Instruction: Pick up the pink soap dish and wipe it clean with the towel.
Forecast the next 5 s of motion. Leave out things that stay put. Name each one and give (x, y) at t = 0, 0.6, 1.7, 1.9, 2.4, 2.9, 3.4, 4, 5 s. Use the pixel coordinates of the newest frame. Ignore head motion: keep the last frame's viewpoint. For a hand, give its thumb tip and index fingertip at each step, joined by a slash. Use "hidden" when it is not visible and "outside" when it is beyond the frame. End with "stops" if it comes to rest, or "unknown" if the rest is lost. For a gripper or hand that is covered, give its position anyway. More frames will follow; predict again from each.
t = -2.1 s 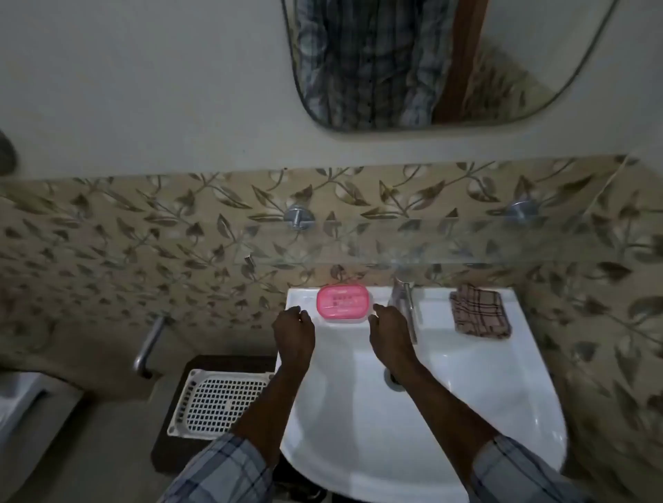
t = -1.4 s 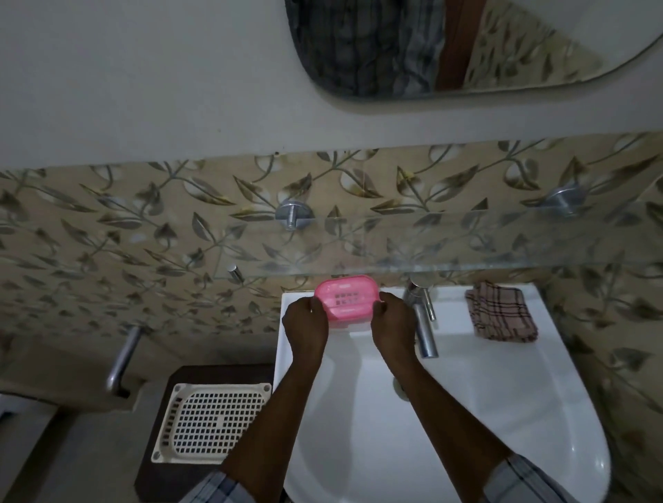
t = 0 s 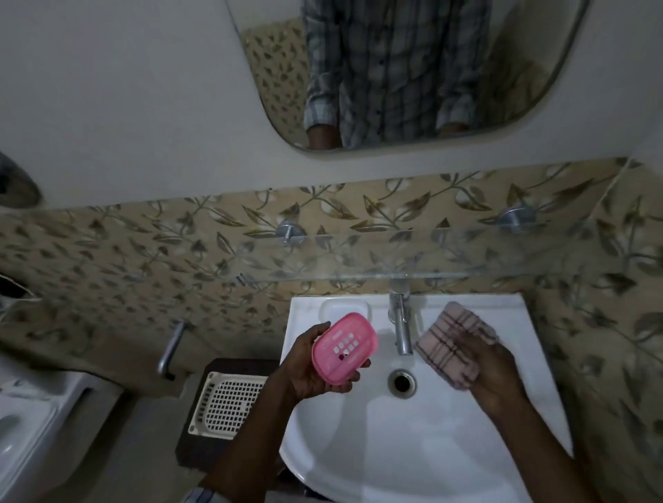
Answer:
pink soap dish: (344, 348) (358, 360) (367, 342) (364, 337) (369, 338) (364, 337) (362, 335) (352, 337) (363, 338)
small plaid towel: (455, 344) (369, 341) (377, 307) (368, 310) (376, 316) (390, 330) (395, 330) (387, 349) (388, 322)
left hand: (335, 328)/(366, 350) (367, 321)/(391, 337) (359, 312)/(376, 313) (350, 310)/(374, 311) (355, 310)/(374, 307) (362, 307)/(387, 318) (361, 308)/(383, 319) (359, 309)/(379, 321) (365, 309)/(380, 305)
right hand: (445, 339)/(443, 329) (378, 348)/(366, 330) (388, 316)/(387, 297) (379, 316)/(376, 298) (378, 319)/(372, 305) (385, 331)/(376, 324) (403, 339)/(384, 327) (390, 347)/(367, 347) (395, 331)/(387, 312)

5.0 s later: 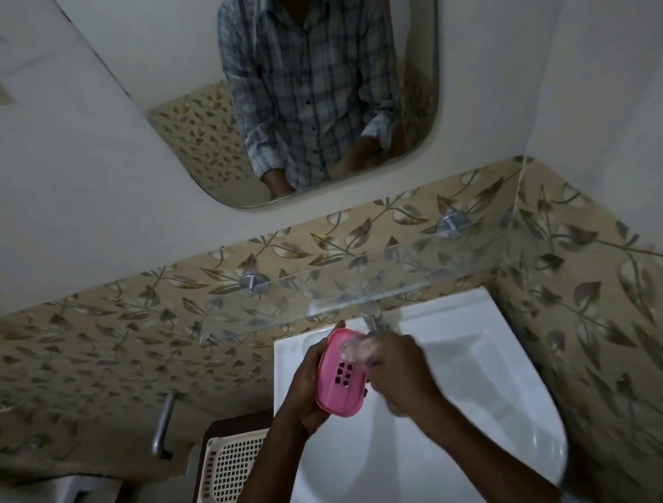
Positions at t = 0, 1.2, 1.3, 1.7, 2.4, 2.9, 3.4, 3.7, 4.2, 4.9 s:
pink soap dish: (342, 372) (334, 371) (337, 369) (339, 379) (332, 372) (331, 369) (340, 363) (340, 368) (347, 367) (332, 386)
small plaid towel: (362, 352) (360, 377) (356, 402) (379, 364) (344, 410) (365, 382) (382, 416) (387, 410) (389, 385) (394, 356)
left hand: (337, 343)/(354, 335) (329, 341)/(352, 346) (332, 342)/(348, 339) (323, 352)/(335, 338) (324, 349)/(345, 354) (312, 347)/(335, 345) (322, 348)/(352, 339) (319, 352)/(349, 343) (351, 352)/(341, 348) (323, 356)/(361, 372)
right hand: (370, 359)/(360, 341) (375, 384)/(357, 366) (360, 424)/(343, 402) (377, 363)/(370, 341) (368, 410)/(335, 392) (364, 371)/(358, 365) (366, 397)/(376, 385) (369, 394)/(376, 376) (363, 394)/(378, 377) (383, 369)/(388, 351)

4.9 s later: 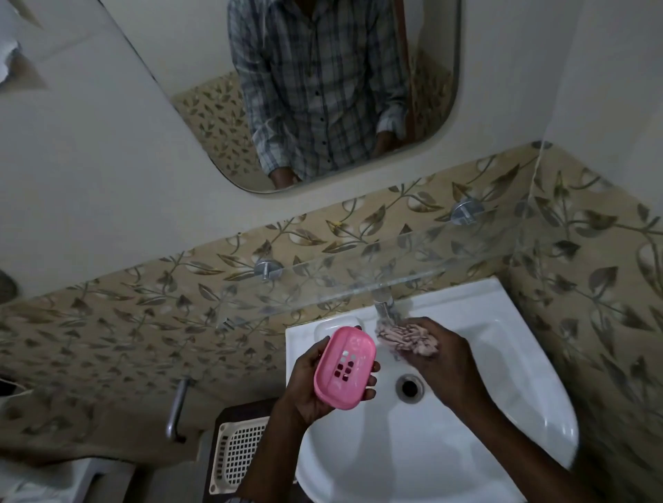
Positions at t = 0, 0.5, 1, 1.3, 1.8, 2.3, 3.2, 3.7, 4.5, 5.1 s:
pink soap dish: (345, 368) (339, 372) (357, 363) (347, 361) (348, 368) (344, 355) (355, 342) (347, 358) (342, 357) (331, 346)
small plaid towel: (407, 338) (405, 341) (419, 365) (416, 349) (364, 353) (362, 355) (366, 337) (375, 376) (364, 352) (387, 338)
left hand: (336, 339)/(373, 356) (328, 342)/(368, 344) (355, 337)/(385, 347) (343, 329)/(377, 352) (355, 335)/(382, 353) (356, 329)/(377, 339) (341, 320)/(362, 322) (341, 326)/(365, 329) (334, 326)/(356, 335) (311, 326)/(342, 330)
right hand: (396, 351)/(401, 334) (410, 348)/(399, 329) (426, 328)/(395, 339) (411, 348)/(403, 333) (365, 362)/(345, 355) (355, 364)/(341, 353) (376, 360)/(367, 332) (372, 364)/(360, 369) (371, 336)/(355, 342) (389, 334)/(378, 321)

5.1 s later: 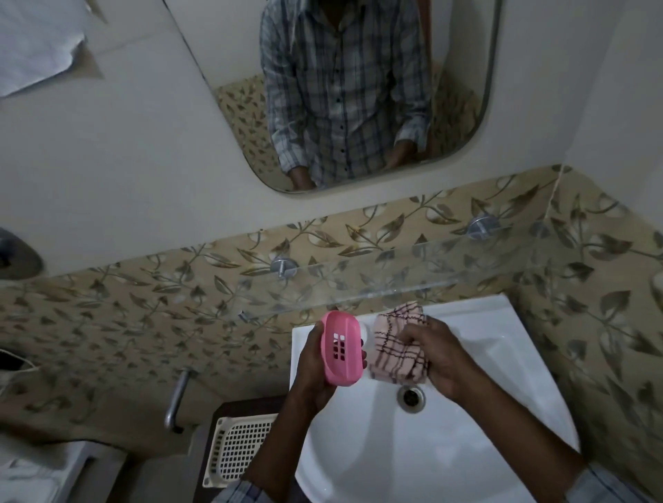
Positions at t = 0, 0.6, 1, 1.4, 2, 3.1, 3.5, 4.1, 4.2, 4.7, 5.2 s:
pink soap dish: (342, 347) (345, 358) (347, 360) (353, 361) (346, 347) (343, 349) (359, 364) (356, 375) (368, 376) (355, 387) (345, 376)
small plaid towel: (399, 343) (393, 336) (367, 354) (358, 381) (368, 372) (365, 363) (373, 324) (420, 359) (408, 362) (374, 369) (368, 363)
left hand: (324, 325)/(353, 332) (333, 330)/(362, 345) (342, 329)/(373, 342) (339, 333)/(364, 345) (341, 337)/(369, 341) (336, 340)/(369, 346) (332, 335)/(363, 341) (359, 370)/(360, 365) (370, 373)/(367, 371) (361, 368)/(368, 369) (350, 363)/(350, 351)
right hand: (402, 339)/(391, 326) (395, 340)/(394, 320) (376, 364)/(371, 351) (370, 387)/(353, 383) (359, 352)/(350, 355) (353, 345)/(351, 345) (374, 335)/(365, 314) (422, 361)/(415, 342) (404, 362)/(395, 345) (386, 391)/(368, 348) (373, 373)/(362, 344)

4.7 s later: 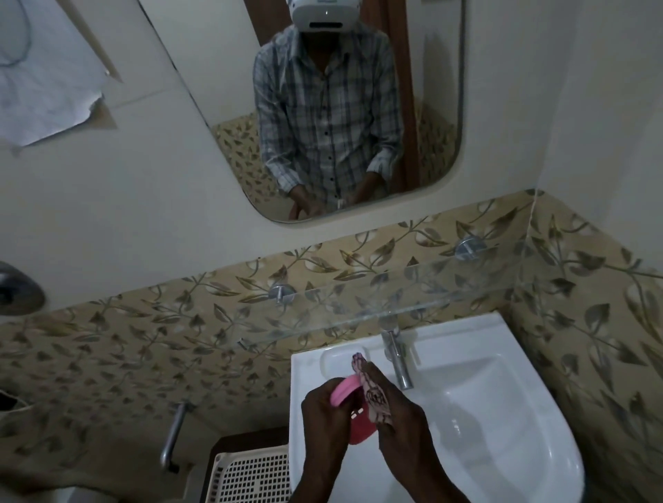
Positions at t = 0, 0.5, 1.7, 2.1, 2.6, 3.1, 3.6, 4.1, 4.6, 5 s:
pink soap dish: (354, 409) (344, 397) (371, 406) (358, 387) (365, 397) (357, 400) (356, 392) (353, 405) (347, 408) (345, 419)
small plaid towel: (372, 389) (366, 384) (371, 362) (372, 364) (375, 377) (376, 373) (375, 377) (369, 417) (351, 414) (351, 406)
left hand: (359, 389)/(366, 389) (348, 384)/(348, 372) (368, 371)/(373, 385) (358, 371)/(367, 382) (362, 384)/(369, 385) (353, 388)/(357, 380) (345, 375)/(354, 378) (349, 369)/(343, 375) (339, 374)/(372, 385) (340, 383)/(370, 390)
right hand: (384, 411)/(365, 368) (371, 394)/(360, 364) (380, 367)/(364, 347) (376, 363)/(355, 345) (386, 379)/(365, 361) (383, 377)/(361, 360) (374, 372)/(362, 366) (359, 405)/(358, 427) (363, 407)/(344, 407) (355, 411)/(341, 405)

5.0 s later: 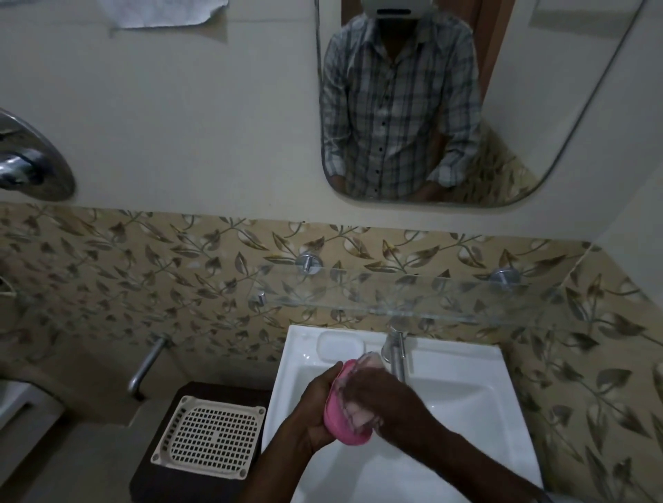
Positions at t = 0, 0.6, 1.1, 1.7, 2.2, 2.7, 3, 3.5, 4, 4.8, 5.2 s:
pink soap dish: (347, 402) (356, 388) (348, 374) (384, 420) (350, 374) (371, 368) (359, 382) (356, 375) (360, 395) (340, 366) (344, 353)
small plaid towel: (359, 392) (363, 365) (363, 369) (364, 377) (406, 335) (364, 376) (375, 369) (381, 358) (363, 372) (360, 394) (391, 423)
left hand: (351, 367)/(378, 383) (341, 358)/(364, 353) (334, 350)/(337, 328) (370, 405)/(385, 398) (346, 391)/(353, 362) (374, 394)/(386, 369) (364, 412)/(375, 367) (372, 398)/(366, 357) (367, 403)/(375, 362) (340, 387)/(345, 356) (347, 369)/(343, 341)
right hand: (362, 398)/(350, 388) (361, 355)/(354, 355) (357, 365)/(360, 358) (360, 396)/(355, 365) (406, 343)/(402, 323) (370, 381)/(362, 361) (373, 368)/(365, 354) (380, 352)/(369, 341) (365, 383)/(364, 354) (374, 411)/(355, 377) (387, 405)/(382, 402)

